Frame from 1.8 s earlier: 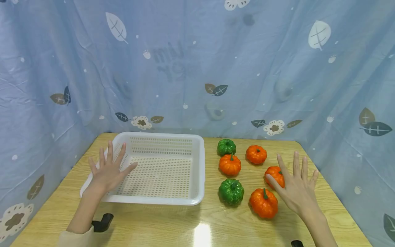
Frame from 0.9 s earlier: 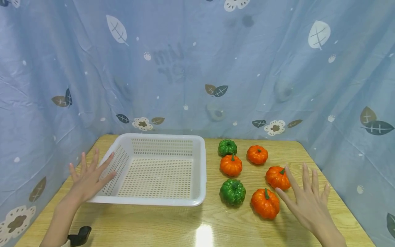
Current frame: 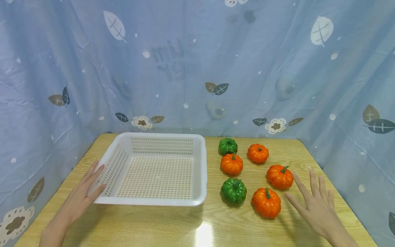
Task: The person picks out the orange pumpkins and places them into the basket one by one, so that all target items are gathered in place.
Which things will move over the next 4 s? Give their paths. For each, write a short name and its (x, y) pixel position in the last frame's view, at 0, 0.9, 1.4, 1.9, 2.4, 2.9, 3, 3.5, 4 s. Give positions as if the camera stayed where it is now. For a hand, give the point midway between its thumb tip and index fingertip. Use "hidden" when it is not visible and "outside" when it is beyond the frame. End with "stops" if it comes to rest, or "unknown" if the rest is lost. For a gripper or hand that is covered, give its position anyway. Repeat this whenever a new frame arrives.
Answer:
orange toy pumpkin: (267, 203) (267, 203) (267, 203) (267, 203) (265, 204) (268, 202) (268, 200) (266, 186) (250, 168)
right hand: (293, 185) (289, 193) (276, 199) (269, 200) (263, 201) (264, 199) (264, 197) (261, 183) (243, 165)

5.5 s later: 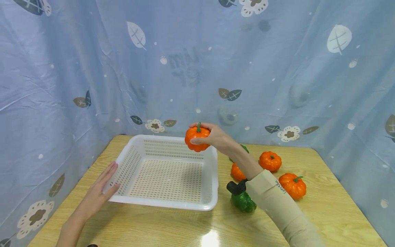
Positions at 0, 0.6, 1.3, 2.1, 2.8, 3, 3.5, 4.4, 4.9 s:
orange toy pumpkin: (198, 139) (177, 135) (162, 141) (153, 149) (154, 160) (154, 163) stops
right hand: (191, 135) (170, 132) (156, 139) (147, 147) (146, 160) (147, 162) (147, 161) (150, 160) (153, 156)

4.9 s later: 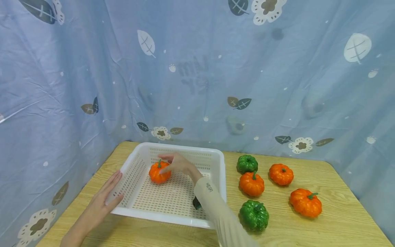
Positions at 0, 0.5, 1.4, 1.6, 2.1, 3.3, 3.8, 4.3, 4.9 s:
right hand: (158, 165) (163, 154) (184, 139) (195, 143) (233, 175) (338, 210) (323, 200) (307, 196) (303, 200)

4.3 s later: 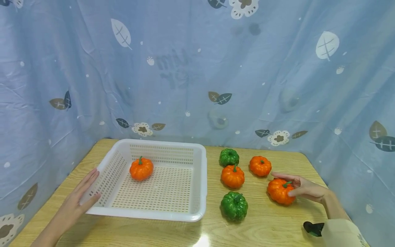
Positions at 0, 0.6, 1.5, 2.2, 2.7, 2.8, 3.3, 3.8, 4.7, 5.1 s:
orange toy pumpkin: (281, 191) (281, 194) (271, 178) (256, 176) (237, 172) (232, 171) (208, 170) (192, 164) (151, 154) (137, 153)
right hand: (282, 185) (279, 189) (268, 171) (251, 170) (231, 164) (226, 164) (201, 162) (185, 157) (143, 150) (128, 150)

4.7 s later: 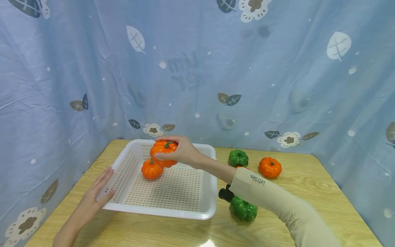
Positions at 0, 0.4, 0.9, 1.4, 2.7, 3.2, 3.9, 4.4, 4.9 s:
orange toy pumpkin: (164, 153) (150, 152) (144, 157) (138, 166) (131, 190) (132, 191) stops
right hand: (156, 149) (141, 149) (136, 154) (130, 164) (122, 188) (124, 189) stops

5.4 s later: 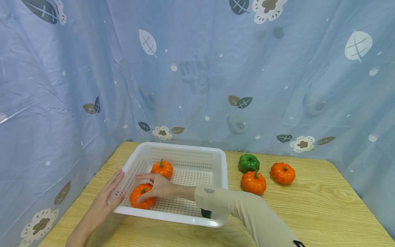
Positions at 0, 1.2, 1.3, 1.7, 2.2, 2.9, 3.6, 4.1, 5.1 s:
right hand: (136, 190) (170, 155) (179, 157) (209, 170) (238, 200) (271, 193) (265, 177) (252, 178) (254, 187)

